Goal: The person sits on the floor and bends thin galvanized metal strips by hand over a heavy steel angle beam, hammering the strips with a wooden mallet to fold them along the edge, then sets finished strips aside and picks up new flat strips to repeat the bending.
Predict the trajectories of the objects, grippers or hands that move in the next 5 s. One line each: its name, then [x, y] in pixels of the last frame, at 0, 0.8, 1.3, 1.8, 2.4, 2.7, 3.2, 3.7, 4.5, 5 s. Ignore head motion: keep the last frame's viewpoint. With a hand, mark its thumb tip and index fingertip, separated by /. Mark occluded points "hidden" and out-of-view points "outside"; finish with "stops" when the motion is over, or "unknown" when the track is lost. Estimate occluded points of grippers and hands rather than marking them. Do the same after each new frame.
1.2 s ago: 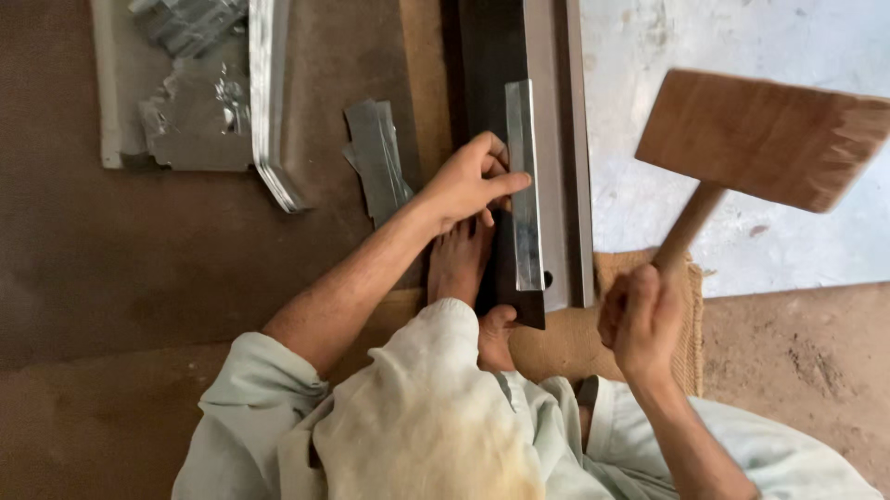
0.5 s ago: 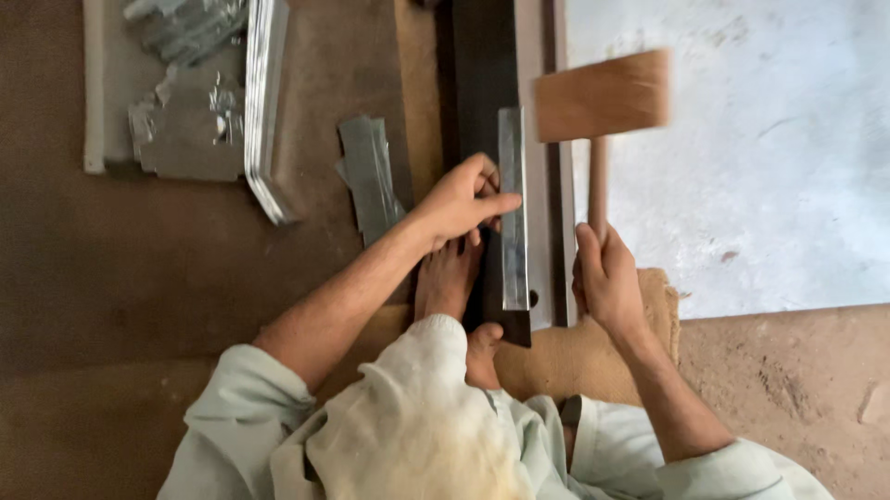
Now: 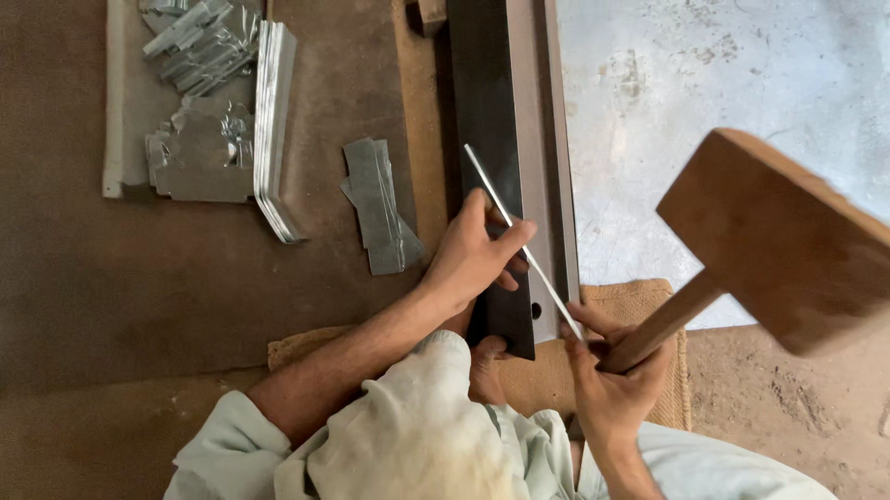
wooden mallet: [772, 243] [663, 230] [647, 314] [623, 311] [658, 264] [637, 242] [638, 240] [649, 225] [791, 335] [626, 277]
galvanized metal strip: [523, 243] [460, 248] [441, 235] [440, 236] [449, 229] [453, 234] [447, 234] [425, 233] [475, 230] [473, 228]
left hand: [529, 226]/[506, 223] [502, 249]/[510, 237] [503, 228]/[510, 219] [504, 229]/[511, 220] [505, 231]/[504, 220] [511, 231]/[504, 228] [492, 237]/[459, 244] [426, 236]/[393, 243] [471, 232]/[472, 221] [479, 227]/[478, 217]
right hand: [570, 333]/[620, 329] [590, 350]/[601, 354] [591, 426]/[609, 422] [576, 390]/[597, 392] [592, 360]/[595, 371] [598, 346]/[584, 361] [612, 354]/[606, 367] [607, 334]/[586, 355] [652, 438]/[656, 424] [603, 367]/[609, 376]

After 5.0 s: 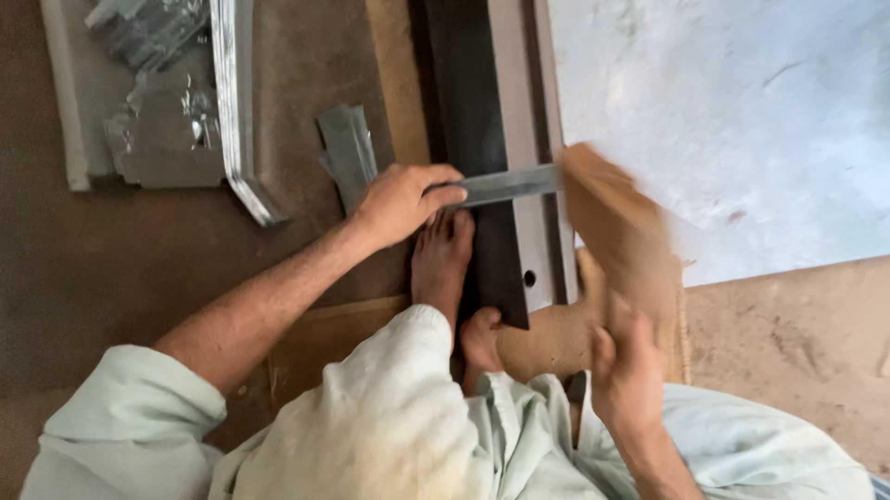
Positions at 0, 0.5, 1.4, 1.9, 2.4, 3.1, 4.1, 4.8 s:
wooden mallet: [619, 233] [748, 37] [654, 147] [622, 122] [595, 128] [634, 188] [744, 210] [658, 192]
galvanized metal strip: [456, 193] [554, 247] [509, 202] [508, 201] [508, 200] [518, 178] [491, 126] [489, 125]
left hand: [462, 192]/[461, 181] [523, 261]/[539, 288] [491, 107]/[485, 95] [495, 109]/[485, 96] [495, 103]/[488, 93] [453, 101]/[448, 102] [501, 197]/[488, 187] [499, 208]/[487, 197]
right hand: [597, 327]/[604, 335] [579, 210]/[598, 194] [605, 268]/[594, 293] [605, 235]/[584, 273] [593, 228]/[577, 271] [639, 277]/[605, 313] [650, 331]/[626, 342] [612, 306]/[593, 325]

